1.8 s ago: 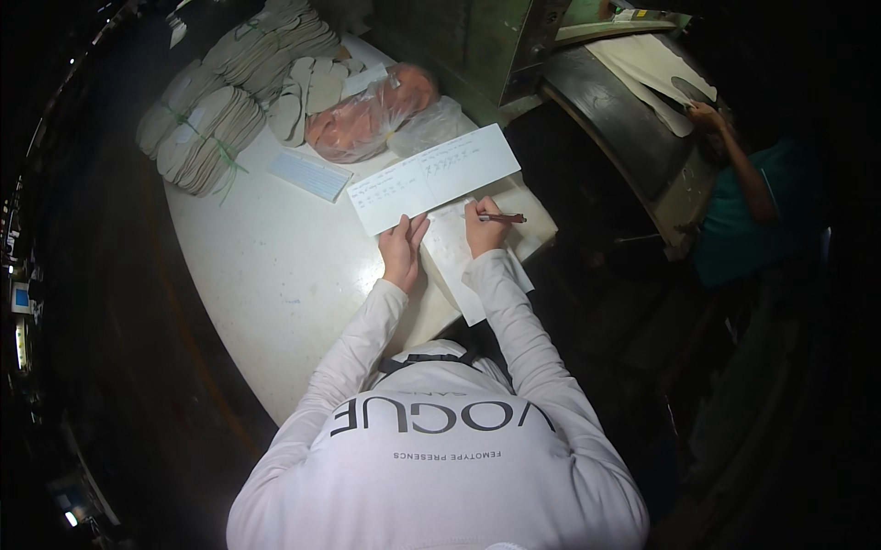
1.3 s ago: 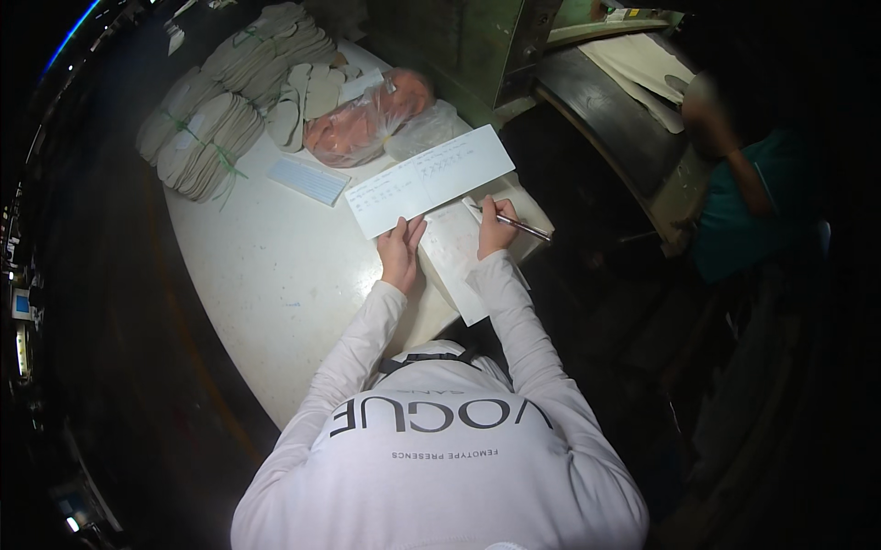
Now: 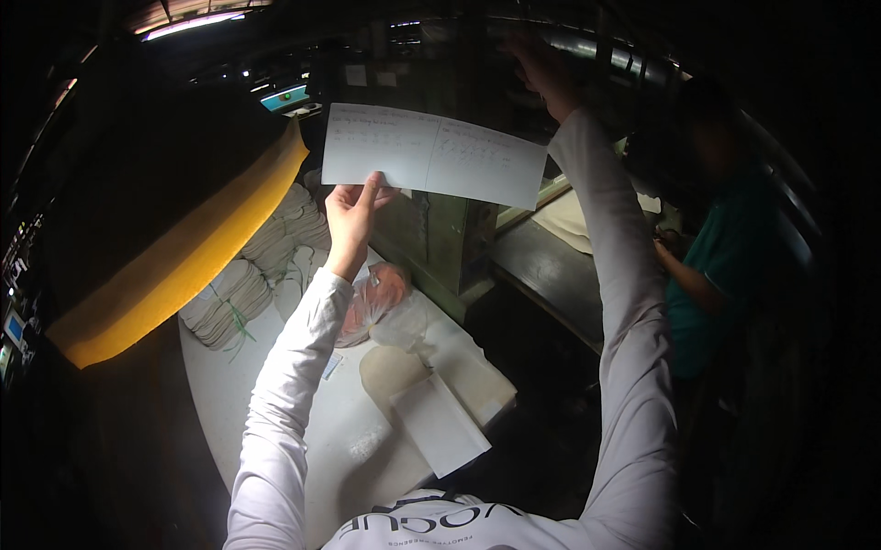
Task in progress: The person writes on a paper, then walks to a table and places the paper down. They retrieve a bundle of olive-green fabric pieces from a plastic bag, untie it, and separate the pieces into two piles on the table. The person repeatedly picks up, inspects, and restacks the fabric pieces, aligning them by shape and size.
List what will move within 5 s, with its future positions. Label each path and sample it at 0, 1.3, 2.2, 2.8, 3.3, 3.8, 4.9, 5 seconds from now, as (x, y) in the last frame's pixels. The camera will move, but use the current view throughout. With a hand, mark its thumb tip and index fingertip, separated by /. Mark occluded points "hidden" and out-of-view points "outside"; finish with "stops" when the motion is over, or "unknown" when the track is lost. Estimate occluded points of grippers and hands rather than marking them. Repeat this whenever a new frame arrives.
long white paper card with handwriting: (434, 154) (449, 80) (461, 82) (459, 76) (443, 67) hidden hidden hidden
white notepad: (440, 425) (440, 425) (440, 425) (440, 425) (440, 425) (440, 425) outside outside
dark red pen: hidden hidden hidden hidden hidden (560, 227) outside outside
left hand: (374, 174)/(379, 175) (405, 94)/(401, 94) (415, 101)/(417, 103) (412, 96)/(418, 106) (416, 93)/(411, 90) (338, 349)/(345, 349) (486, 548)/(494, 546) outside
right hand: (511, 38)/(503, 34) (492, 27)/(500, 39) (476, 12)/(481, 25) (471, 10)/(478, 24) (470, 16)/(477, 23) (519, 247)/(508, 236) outside outside

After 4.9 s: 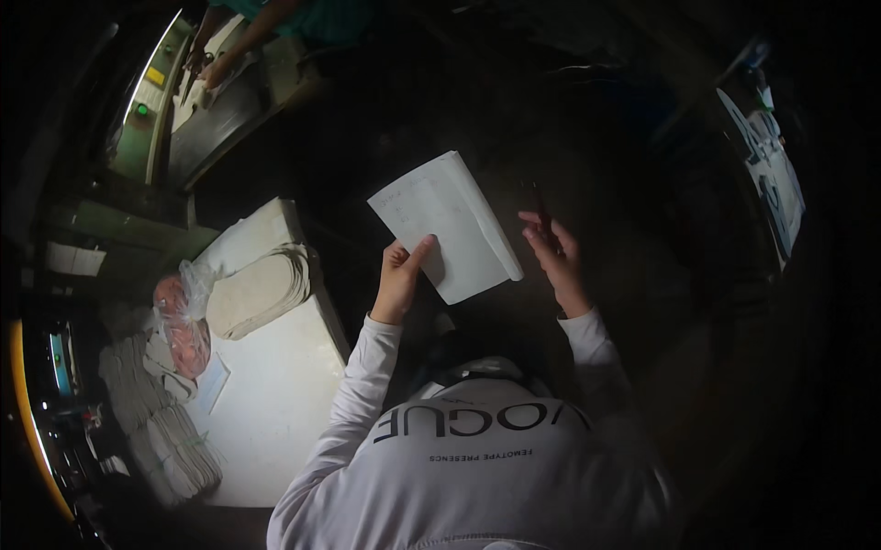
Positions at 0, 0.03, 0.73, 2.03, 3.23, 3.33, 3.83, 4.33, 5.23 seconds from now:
white notepad: (446, 227) (483, 227) (747, 324) (811, 259) (820, 182) (817, 175) (806, 153) (807, 136) (794, 110)
dark red pen: (542, 216) (587, 236) hidden hidden hidden hidden (807, 165) hidden (793, 114)
left hand: (410, 245)/(416, 237) (447, 240)/(452, 233) (729, 298)/(726, 292) (803, 257)/(801, 256) (815, 180)/(814, 179) (813, 174)/(811, 172) (806, 153)/(803, 150) (806, 141)/(804, 139) unknown
right hand: (505, 231)/(499, 225) (561, 243)/(548, 238) unknown

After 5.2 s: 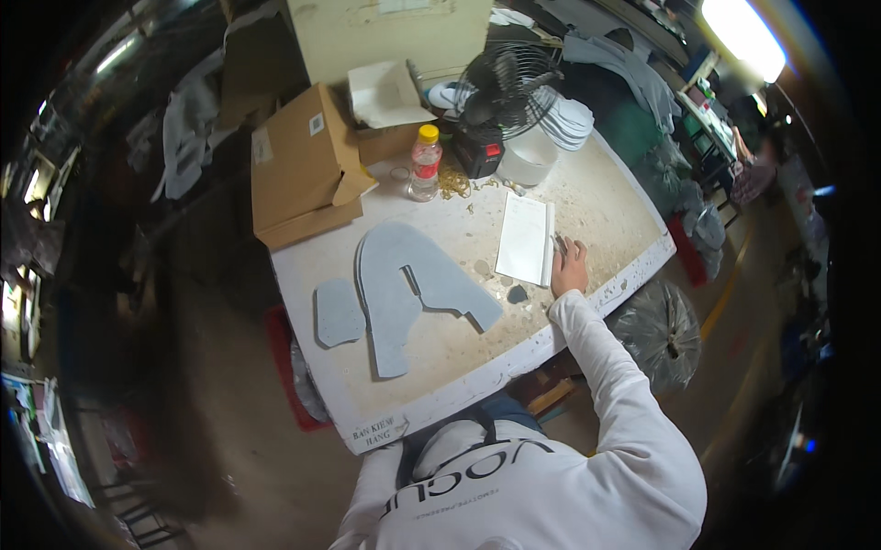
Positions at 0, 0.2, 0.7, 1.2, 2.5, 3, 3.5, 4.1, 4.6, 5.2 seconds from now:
white notepad: (526, 239) (526, 239) (526, 239) (526, 239) (526, 239) (526, 239) (526, 239) (526, 239) (524, 242) (596, 243)
dark red pen: (560, 247) (567, 249) (568, 254) (547, 274) (468, 203) stops
right hand: (558, 255)/(566, 239) (564, 256)/(570, 240) (567, 261)/(572, 244) (558, 289)/(555, 271) (527, 177)/(533, 162) (478, 138)/(476, 134) (464, 136)/(465, 131) (510, 191)/(500, 186) (523, 157)/(517, 149) (602, 259)/(603, 230)

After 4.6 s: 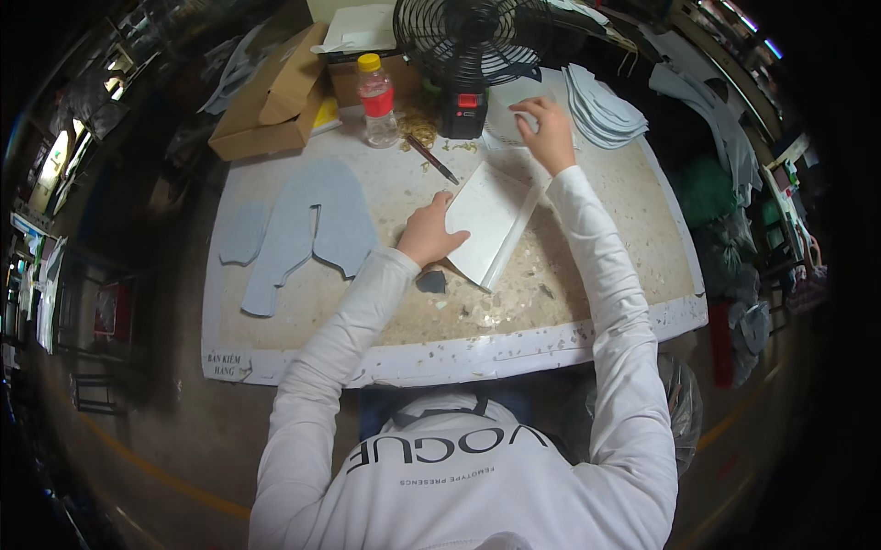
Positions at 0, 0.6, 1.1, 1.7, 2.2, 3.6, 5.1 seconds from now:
white notepad: (489, 224) (578, 250) (599, 163) (547, 146) stops
large clear plastic bag: (668, 412) (668, 412) (668, 412) (668, 412) (668, 412) (640, 424) (644, 428)
left hand: (467, 238)/(453, 190) (533, 278)/(547, 240) (520, 299)/(532, 296) (516, 295)/(526, 296) (493, 277)/(502, 279) (534, 321)/(543, 316) (607, 411)/(615, 407)
right hand: (517, 120)/(511, 110) (591, 281)/(608, 246) (609, 196)/(612, 163) (559, 154)/(579, 128) (668, 419)/(674, 417) (659, 435)/(651, 443) (651, 464)/(670, 445)

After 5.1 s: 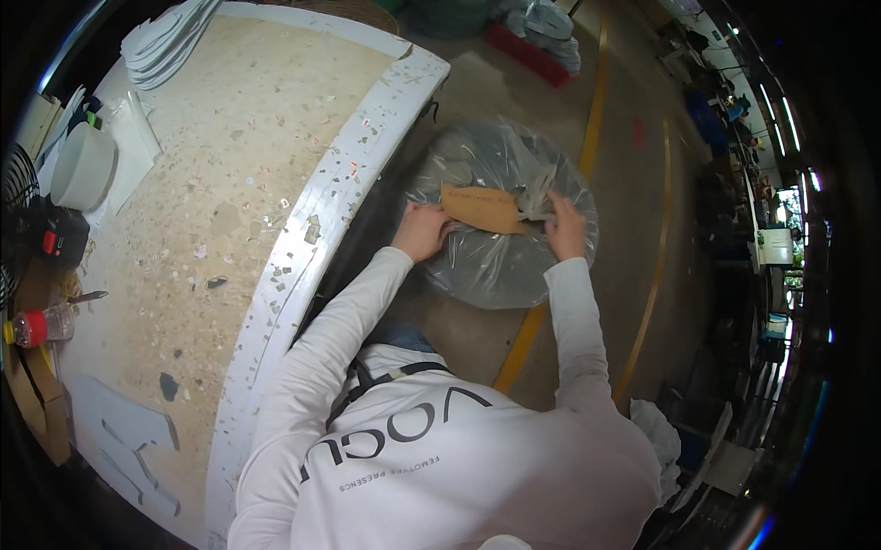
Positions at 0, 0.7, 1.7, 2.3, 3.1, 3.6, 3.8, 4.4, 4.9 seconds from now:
large clear plastic bag: (498, 213) (512, 210) (513, 204) (513, 204) (494, 202) (500, 202) (502, 208) (509, 210) (517, 211)
tan leather tag: (482, 209) (482, 201) (493, 198) (532, 171) (587, 179) (648, 136) (620, 118) (505, 260) hidden
left hand: (449, 230)/(453, 218) (415, 226)/(407, 204) (432, 211)/(457, 186) (492, 228)/(474, 178) (485, 265)/(504, 232) (469, 289)/(492, 268) (500, 316)/(537, 292) (447, 227)/(482, 220) (431, 212)/(463, 201)
right hand: (553, 221)/(553, 189) (572, 203)/(573, 188) (552, 195)/(507, 216) (503, 206)/(496, 215) (600, 166)/(595, 170) (673, 143)/(666, 132) (616, 146)/(622, 133) (517, 270)/(516, 254) (503, 239)/(506, 217)

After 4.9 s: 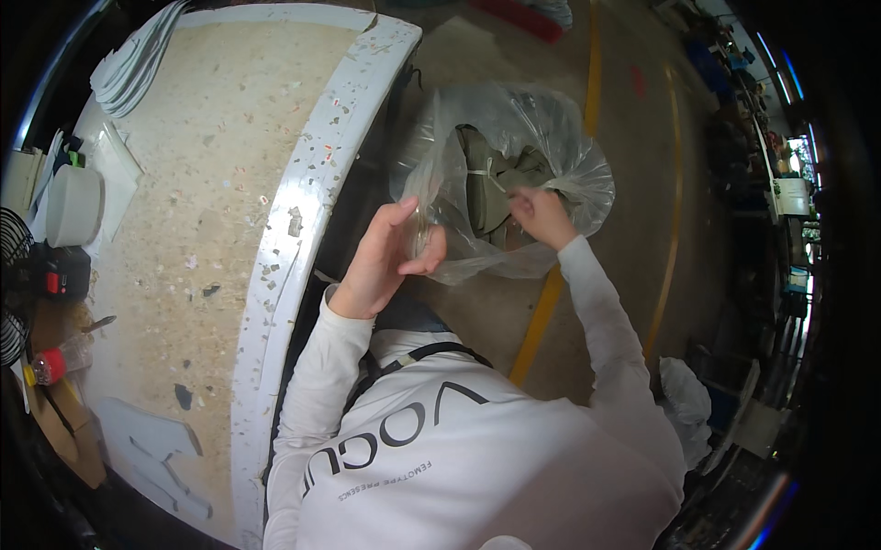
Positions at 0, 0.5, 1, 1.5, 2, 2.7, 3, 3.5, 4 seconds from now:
large clear plastic bag: (502, 183) (514, 172) (497, 189) (335, 424) stops
tied bundle of olive-green fabric pieces: (493, 179) (490, 154) (522, 152) (132, 306) (148, 448) (166, 427) (167, 418) stops
small light-blue fabric piece stack: (143, 470) (143, 470) (143, 470) (143, 470) (143, 470) (146, 508) (178, 532) (197, 516) (186, 507)
left hand: (412, 194)/(452, 176) (482, 239)/(460, 176) (402, 199)/(400, 163) (244, 354)/(193, 301) (202, 456)/(190, 429) (145, 485)/(136, 492) (195, 484)/(173, 479) (209, 467)/(189, 461) (195, 463)/(175, 466)
right hand: (509, 209)/(511, 185) (450, 177)/(493, 140) (561, 147)/(561, 131) (218, 258)/(170, 67) (195, 421)/(126, 410) (197, 410)/(137, 398) (208, 468)/(169, 474) (241, 484)/(215, 491) (235, 464)/(208, 473)

